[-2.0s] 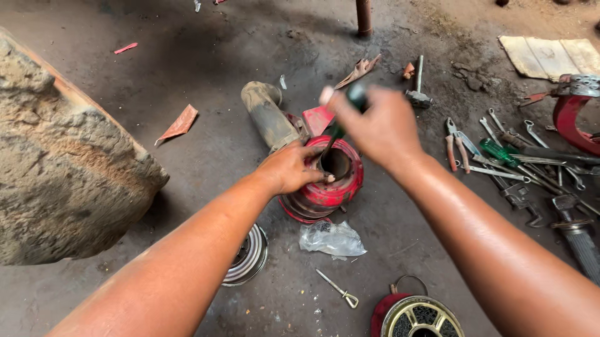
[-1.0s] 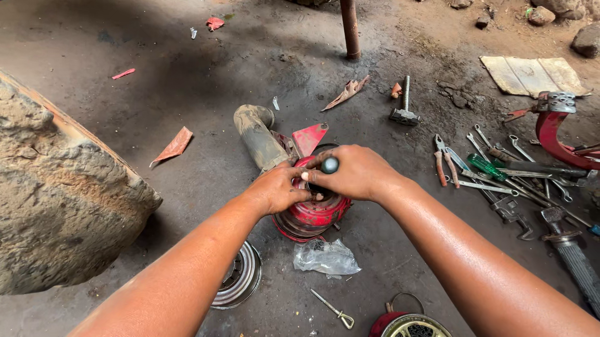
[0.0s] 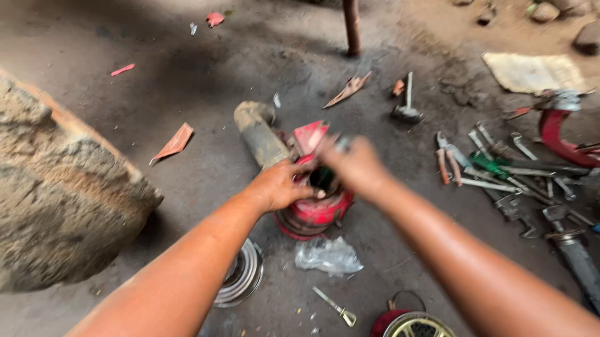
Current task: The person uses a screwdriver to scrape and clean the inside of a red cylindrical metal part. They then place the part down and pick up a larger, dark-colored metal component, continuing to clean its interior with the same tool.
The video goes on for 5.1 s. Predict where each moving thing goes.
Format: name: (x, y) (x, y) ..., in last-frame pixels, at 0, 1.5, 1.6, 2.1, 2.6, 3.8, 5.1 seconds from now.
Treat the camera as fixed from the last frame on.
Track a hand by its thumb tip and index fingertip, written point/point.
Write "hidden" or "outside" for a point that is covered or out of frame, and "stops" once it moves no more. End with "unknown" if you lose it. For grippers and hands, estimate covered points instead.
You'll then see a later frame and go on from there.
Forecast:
long screwdriver with dark green handle: (331, 164) (345, 148) (341, 150) (334, 142) (349, 125) (353, 135) (314, 165)
right hand: (316, 141)/(327, 158) (338, 95)/(339, 120) (332, 97)/(338, 119) (326, 98)/(336, 113) (333, 82)/(332, 104) (350, 79)/(344, 108) (280, 154)/(295, 166)

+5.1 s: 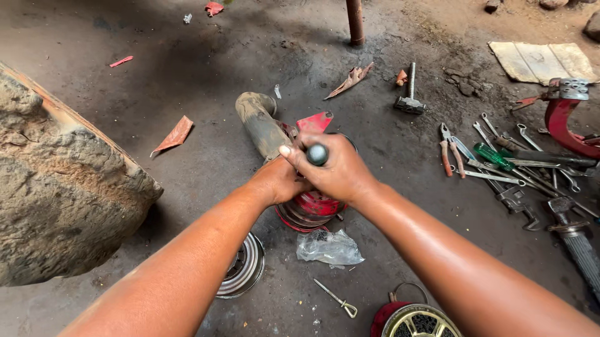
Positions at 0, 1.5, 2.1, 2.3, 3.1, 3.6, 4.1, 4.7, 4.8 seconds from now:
long screwdriver with dark green handle: (317, 156) (362, 130) (343, 150) (347, 125) (359, 130) (365, 119) (352, 138) (348, 121) (367, 106)
right hand: (283, 145)/(297, 157) (372, 60)/(369, 92) (332, 102)/(337, 125) (345, 72)/(347, 90) (366, 71)/(360, 92) (379, 63)/(371, 85) (364, 73)/(358, 96) (351, 67)/(351, 86) (386, 42)/(380, 68)

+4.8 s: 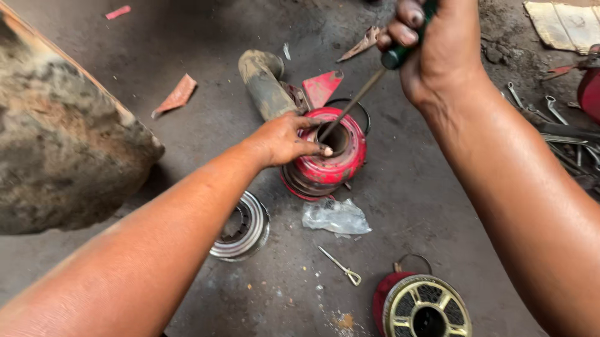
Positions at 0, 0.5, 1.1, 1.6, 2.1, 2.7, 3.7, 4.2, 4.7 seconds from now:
long screwdriver with dark green handle: (391, 60) (395, 55) (373, 95) (361, 104) (356, 94) (366, 91) (337, 71) (328, 63) (361, 73)
right hand: outside/(409, 14) outside/(418, 6) (394, 16)/(380, 46) (371, 31)/(362, 61) (335, 47)/(338, 74) (370, 23)/(367, 39) (307, 65)/(320, 88) (289, 50)/(312, 70) (344, 3)/(347, 36)

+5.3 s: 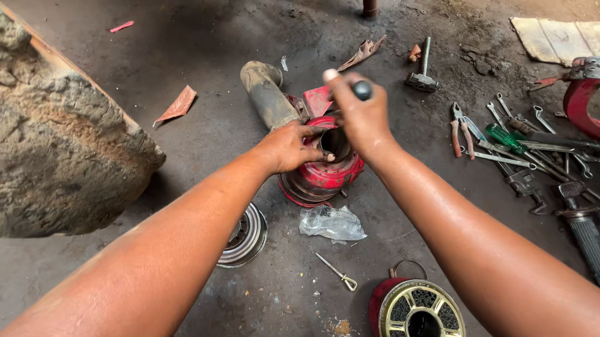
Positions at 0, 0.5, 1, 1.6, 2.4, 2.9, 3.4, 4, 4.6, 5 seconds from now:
long screwdriver with dark green handle: (352, 105) (336, 118) (329, 111) (351, 97) (336, 83) (331, 100) (326, 117) (372, 95) (350, 112) (347, 96)
left hand: (325, 159)/(321, 133) (325, 158)/(321, 135) (323, 159)/(319, 139) (325, 162)/(321, 131) (312, 162)/(305, 133) unknown
right hand: (318, 66)/(324, 92) (312, 94)/(314, 111) (308, 87)/(312, 105) (323, 79)/(328, 103) (313, 83)/(315, 102) unknown

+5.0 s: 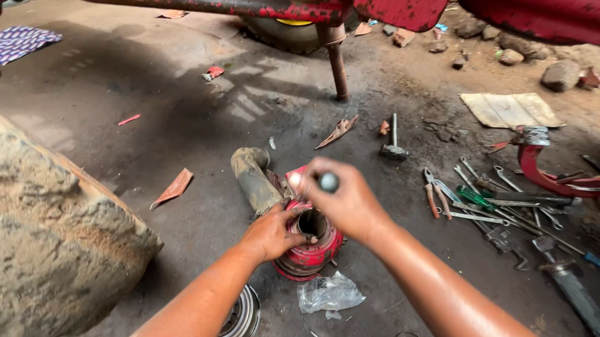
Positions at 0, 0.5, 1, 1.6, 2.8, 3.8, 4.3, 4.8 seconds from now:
long screwdriver with dark green handle: (324, 189) (361, 207) (369, 226) (333, 201) (340, 236) (336, 227) (339, 221) (351, 217)
left hand: (308, 242)/(304, 209) (315, 244)/(319, 207) (316, 246)/(318, 204) (305, 252)/(297, 198) (311, 242)/(294, 203) (318, 246)/(299, 208) (315, 244)/(298, 208) (321, 241)/(303, 210)
right hand: (296, 176)/(305, 184) (349, 222)/(348, 208) (368, 242)/(364, 229) (329, 214)/(324, 206) (321, 243)/(318, 232) (331, 238)/(330, 227) (328, 222)/(327, 217) (340, 229)/(338, 221)

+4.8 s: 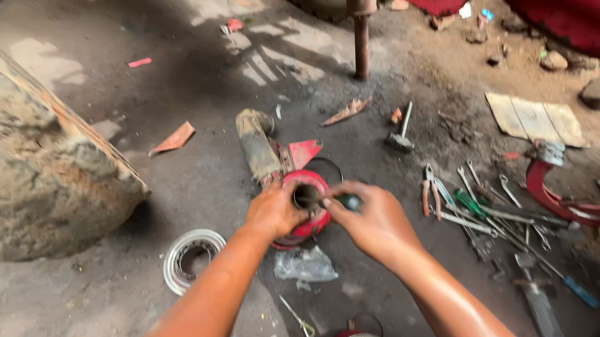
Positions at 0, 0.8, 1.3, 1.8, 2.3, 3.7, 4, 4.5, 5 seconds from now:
long screwdriver with dark green handle: (337, 200) (325, 196) (327, 196) (342, 202) (338, 211) (324, 229) (333, 225) (348, 195) (331, 189)
right hand: (324, 209)/(324, 201) (314, 198)/(316, 194) (317, 198)/(319, 190) (332, 199)/(328, 199) (340, 214)/(336, 210) (317, 232)/(319, 221) (327, 225)/(328, 216) (346, 203)/(342, 195) (322, 197)/(319, 198)

